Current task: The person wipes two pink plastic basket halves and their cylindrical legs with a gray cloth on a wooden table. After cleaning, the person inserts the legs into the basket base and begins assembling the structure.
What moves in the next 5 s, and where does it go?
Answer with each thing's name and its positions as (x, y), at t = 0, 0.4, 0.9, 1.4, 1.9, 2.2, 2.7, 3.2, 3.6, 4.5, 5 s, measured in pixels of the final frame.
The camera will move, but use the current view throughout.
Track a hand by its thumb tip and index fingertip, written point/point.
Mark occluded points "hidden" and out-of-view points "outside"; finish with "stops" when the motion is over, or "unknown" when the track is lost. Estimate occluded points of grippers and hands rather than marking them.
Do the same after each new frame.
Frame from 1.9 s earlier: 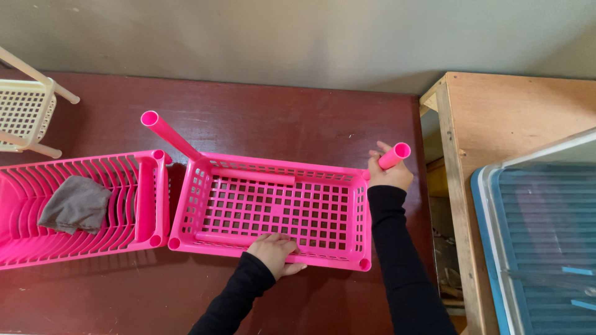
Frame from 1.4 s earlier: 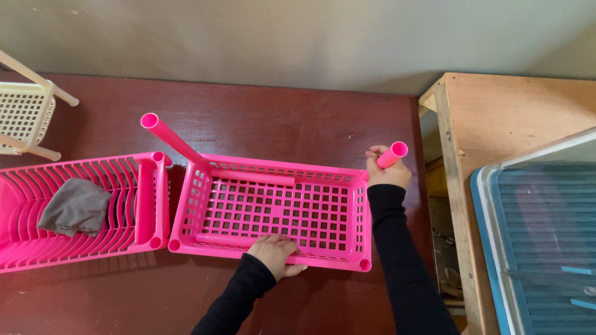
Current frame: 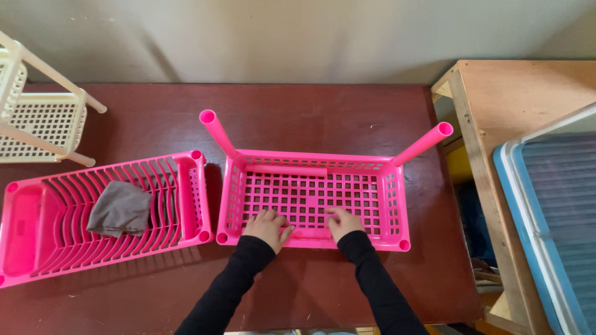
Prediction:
pink cylindrical leg: (296, 234) (290, 228) (220, 210) (191, 223) (206, 238) (217, 243) (217, 240) (205, 237) stops
left hand: (292, 228)/(284, 225) (299, 240)/(289, 220) (238, 209)/(236, 212) (218, 219)/(214, 228) (232, 234)/(218, 239) (235, 229)/(226, 241) (235, 227)/(224, 242) (231, 232)/(227, 228) (216, 223)/(207, 240) (207, 218)/(211, 233) (204, 216)/(209, 235)
right hand: (327, 216)/(325, 211) (329, 214)/(327, 204) (309, 227)/(313, 226) (312, 225)/(319, 235) (313, 224)/(319, 233) (313, 224)/(319, 233) (312, 223)/(319, 233) stops

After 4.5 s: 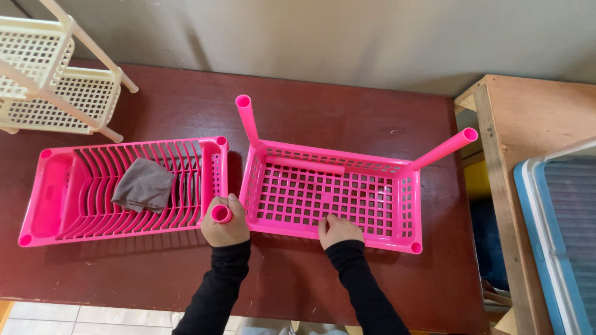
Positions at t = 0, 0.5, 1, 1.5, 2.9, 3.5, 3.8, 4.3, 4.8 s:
pink cylindrical leg: (304, 165) (304, 165) (304, 165) (304, 165) (304, 165) (304, 165) (306, 167) (307, 185) (359, 198)
left hand: (232, 197)/(234, 212) (229, 195)/(231, 213) (236, 195)/(232, 213) (243, 202)/(235, 217) (249, 220)/(235, 228) (248, 226)/(245, 220) (249, 224)/(245, 218) (260, 239)/(232, 216) (293, 256)/(254, 229)
right hand: (324, 219)/(330, 226) (325, 220)/(331, 227) (325, 219)/(330, 226) (325, 220)/(331, 227) (327, 222)/(331, 227) (335, 190)/(338, 163) (337, 190)/(339, 165) (335, 205)/(337, 194) (377, 214)/(381, 203)

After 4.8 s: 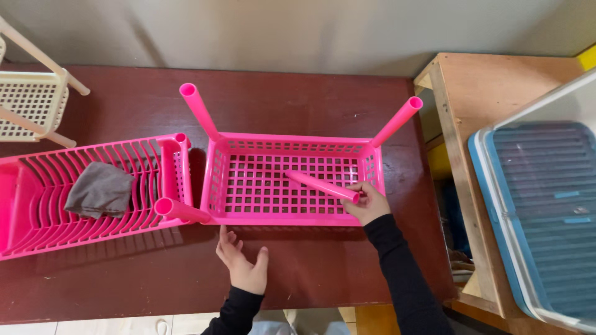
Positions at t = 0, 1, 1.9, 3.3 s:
pink cylindrical leg: (322, 186) (421, 197) (414, 212) (407, 210)
left hand: (262, 250)/(220, 226) (322, 227)/(307, 217) stops
right hand: (343, 201)/(347, 190) (398, 199)/(401, 194) (386, 212)/(397, 211) (384, 218)/(382, 209)

